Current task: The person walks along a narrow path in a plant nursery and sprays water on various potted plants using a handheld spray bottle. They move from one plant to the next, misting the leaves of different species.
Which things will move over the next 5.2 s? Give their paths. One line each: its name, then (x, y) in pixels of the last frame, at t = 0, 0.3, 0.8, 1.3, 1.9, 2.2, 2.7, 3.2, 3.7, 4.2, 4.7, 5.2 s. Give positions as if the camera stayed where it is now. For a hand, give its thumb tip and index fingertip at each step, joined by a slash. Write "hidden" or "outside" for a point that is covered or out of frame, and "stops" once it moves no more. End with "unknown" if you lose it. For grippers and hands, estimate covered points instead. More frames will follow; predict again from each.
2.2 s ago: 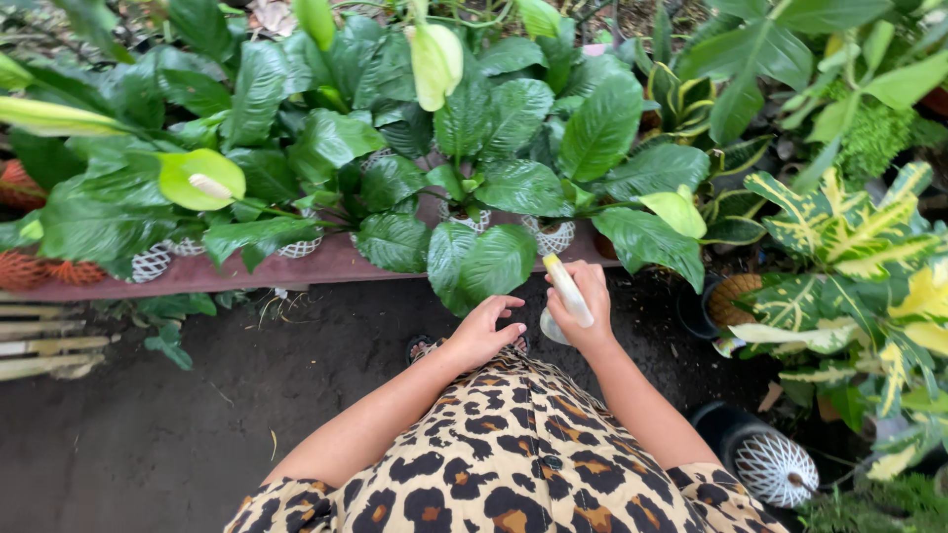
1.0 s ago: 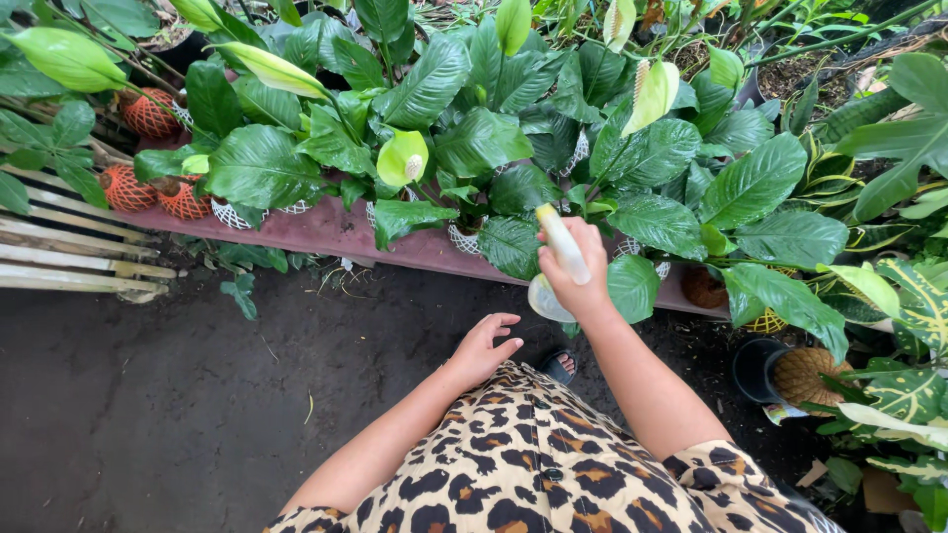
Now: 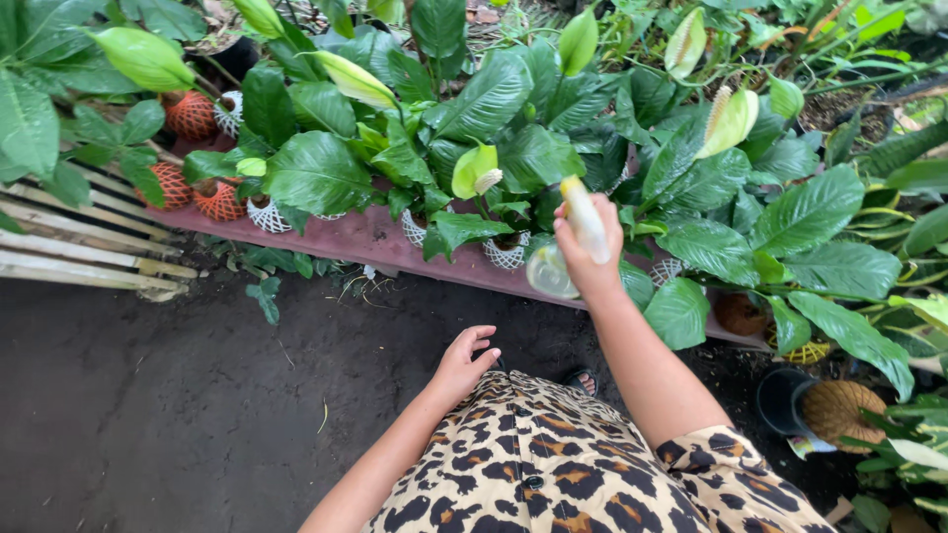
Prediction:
clear spray bottle with white head and yellow nozzle: (573, 240) (546, 185) (581, 219) (857, 198) outside (839, 305) (854, 361) (860, 409) outside outside outside outside
left hand: (503, 349)/(498, 324) (484, 351)/(479, 325) (484, 351)/(481, 326) (542, 346)/(542, 324) (641, 350)/(637, 324) (665, 347)/(660, 322) (674, 354)/(673, 328) (709, 356)/(713, 335) (782, 363)/(789, 343) (771, 377)/(773, 355) (770, 378)/(772, 357) (807, 389)/(810, 368)
right hand: (558, 222)/(570, 205) (531, 173)/(534, 157) (567, 201)/(581, 179) (877, 156)/(913, 134) outside (829, 277)/(843, 273) (842, 342)/(864, 335) (845, 393)/(857, 382) outside outside outside outside

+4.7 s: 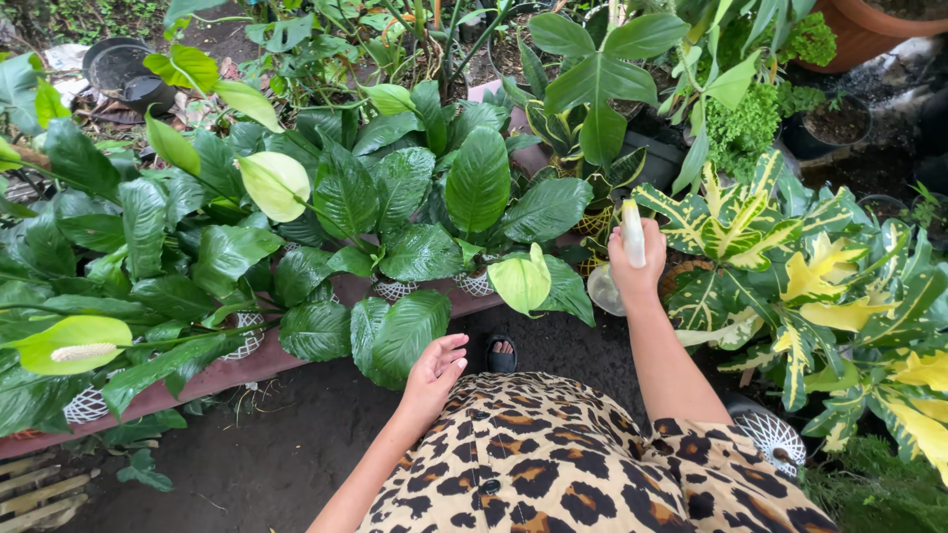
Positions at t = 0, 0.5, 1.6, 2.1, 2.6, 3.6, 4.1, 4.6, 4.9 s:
clear spray bottle with white head and yellow nozzle: (624, 255) (642, 321) (619, 412) (645, 399) (675, 402) (603, 302) (613, 293) (609, 289) (622, 327)
left hand: (462, 364)/(463, 340) (496, 356)/(498, 332) (487, 485)/(492, 457) (512, 512)/(517, 483) (613, 461)/(613, 429) (616, 254)/(595, 245) (641, 235)/(611, 226) (631, 242)/(605, 230) (642, 292)/(618, 279)
right hand: (613, 233)/(627, 226) (632, 304)/(642, 294) (614, 385)/(632, 376) (636, 376)/(654, 371) (663, 378)/(676, 373) (688, 400)/(682, 351) (702, 418)/(685, 380) (690, 435)/(667, 399) (681, 440)/(658, 404)

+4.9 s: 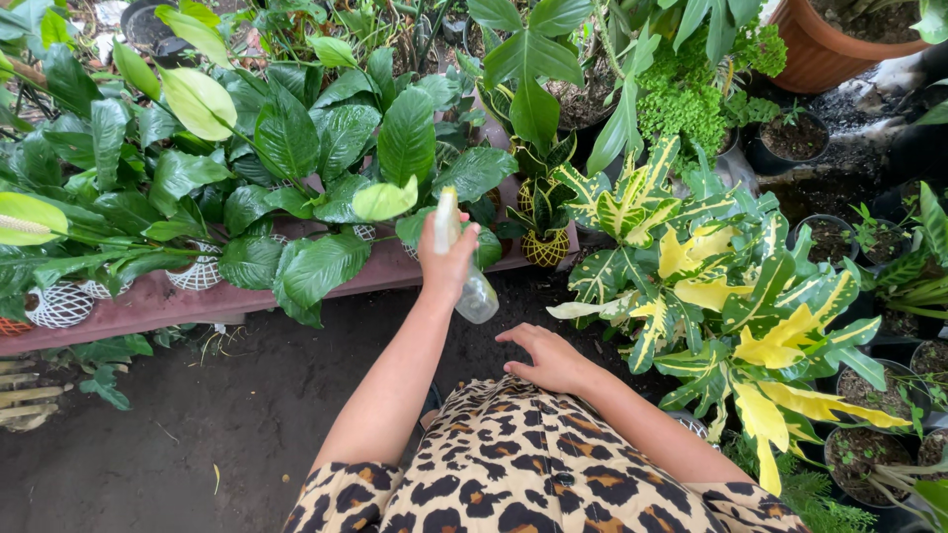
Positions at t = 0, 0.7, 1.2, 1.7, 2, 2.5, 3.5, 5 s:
clear spray bottle with white head and yellow nozzle: (458, 253) (455, 328) (465, 325) (408, 323) (326, 334) (234, 375) (96, 390) (77, 387)
left hand: (477, 223)/(459, 210) (470, 310)/(456, 307) (487, 313)/(474, 304) (428, 312)/(411, 297) (337, 311)/(322, 309) (249, 357)/(225, 348) (92, 361)/(75, 357) (91, 364)/(72, 358)
right hand: (508, 370)/(499, 339) (507, 373)/(499, 344) (511, 377)/(504, 347) (477, 383)/(472, 353) (419, 391)/(417, 363) (342, 415)/(340, 388) (275, 449)/(277, 423) (253, 446)/(258, 419)

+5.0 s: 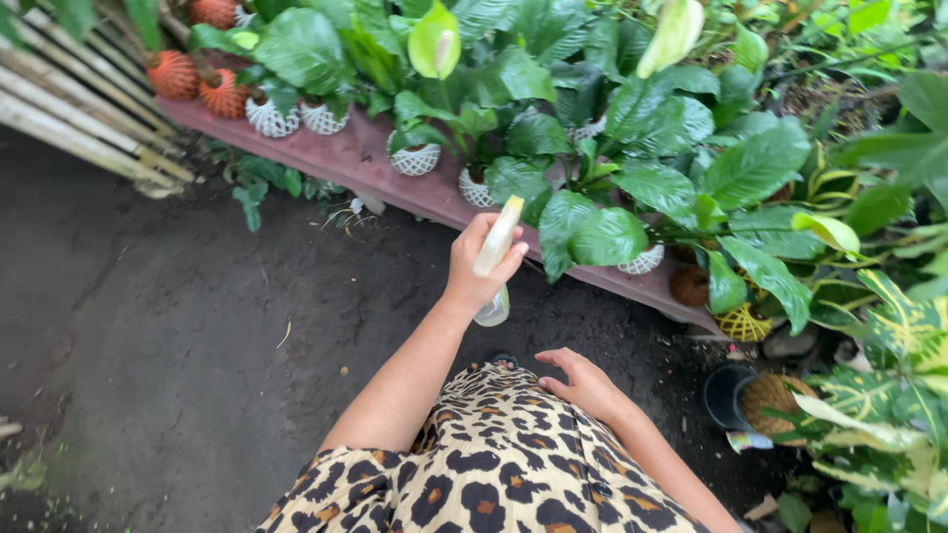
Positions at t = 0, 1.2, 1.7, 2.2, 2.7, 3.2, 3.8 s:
clear spray bottle with white head and yellow nozzle: (495, 258) (711, 384) outside outside outside outside outside
left hand: (520, 245)/(507, 231) (740, 400)/(736, 364) outside outside outside outside outside/(930, 523)
right hand: (541, 382)/(539, 356) (666, 445)/(691, 409) outside outside outside outside outside

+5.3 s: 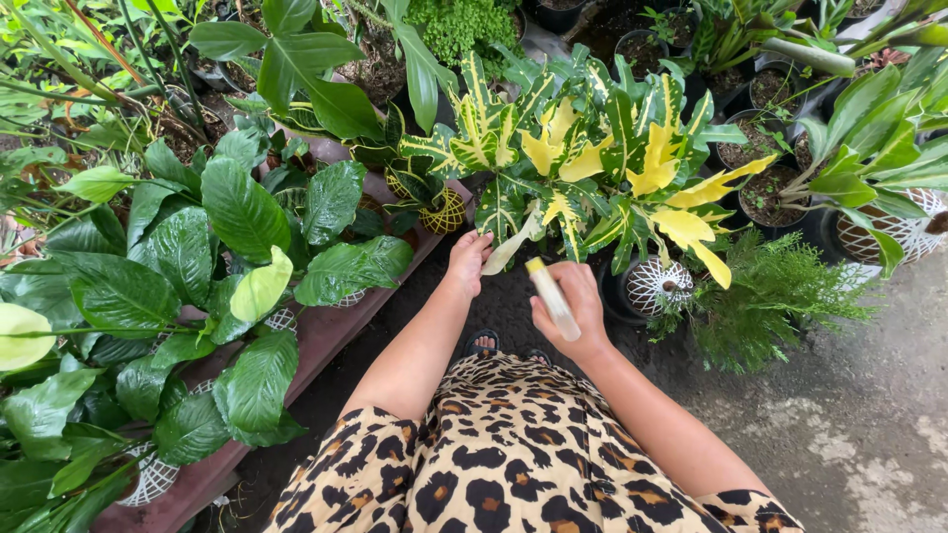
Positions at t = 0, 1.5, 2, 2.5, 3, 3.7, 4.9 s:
clear spray bottle with white head and yellow nozzle: (554, 302) (619, 294) (601, 355) (633, 364) (603, 356) (652, 328) (674, 293)
left hand: (491, 232)/(492, 229) (551, 228)/(537, 231) (544, 229)/(547, 230) (528, 218)/(530, 214) (515, 209)/(518, 208) (584, 238)/(587, 242) (540, 191)/(564, 181)
right hand: (537, 300)/(542, 281) (602, 282)/(611, 267) (588, 348)/(594, 334) (623, 353)/(641, 340) (591, 350)/(597, 339) (636, 318)/(649, 304) (654, 288)/(670, 267)

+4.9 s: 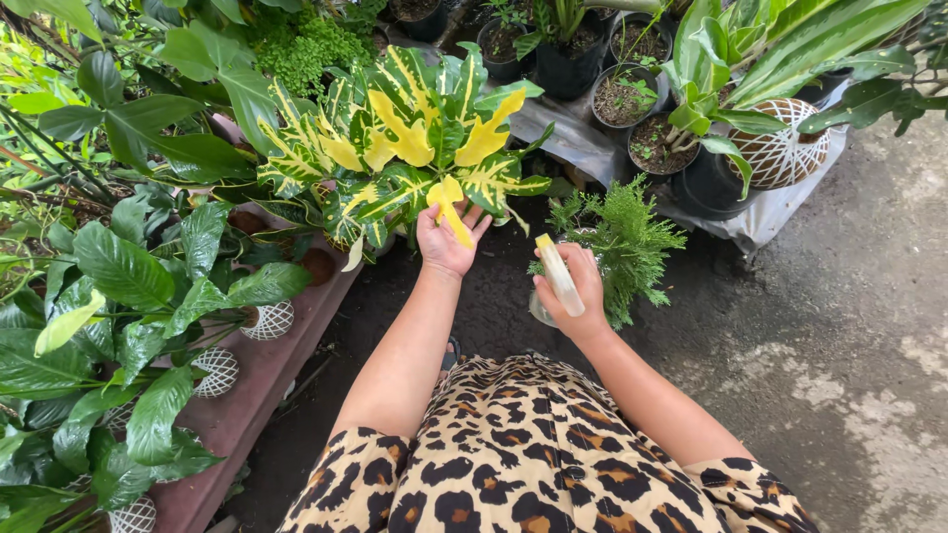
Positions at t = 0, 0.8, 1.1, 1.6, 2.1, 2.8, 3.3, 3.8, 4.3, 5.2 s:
clear spray bottle with white head and yellow nozzle: (557, 281) (561, 291) (562, 278) (568, 225) (583, 177) (591, 155) (552, 122) (558, 112) (619, 138) (619, 237)
left hand: (434, 205)/(458, 190) (407, 194)/(431, 184) (433, 203)/(447, 180) (485, 250)/(481, 246) (484, 116)/(448, 97) (543, 213)/(534, 210) (541, 217)/(537, 209) (542, 228)/(539, 222) (543, 227)/(539, 218) (551, 229)/(538, 212)
right hand: (538, 280)/(545, 255) (546, 289)/(551, 277) (547, 279)/(547, 263) (548, 220)/(550, 201) (563, 183)/(553, 144) (564, 160)/(565, 145) (524, 124)/(525, 110) (526, 115)/(520, 100) (590, 133)/(589, 118) (595, 237)/(595, 216)

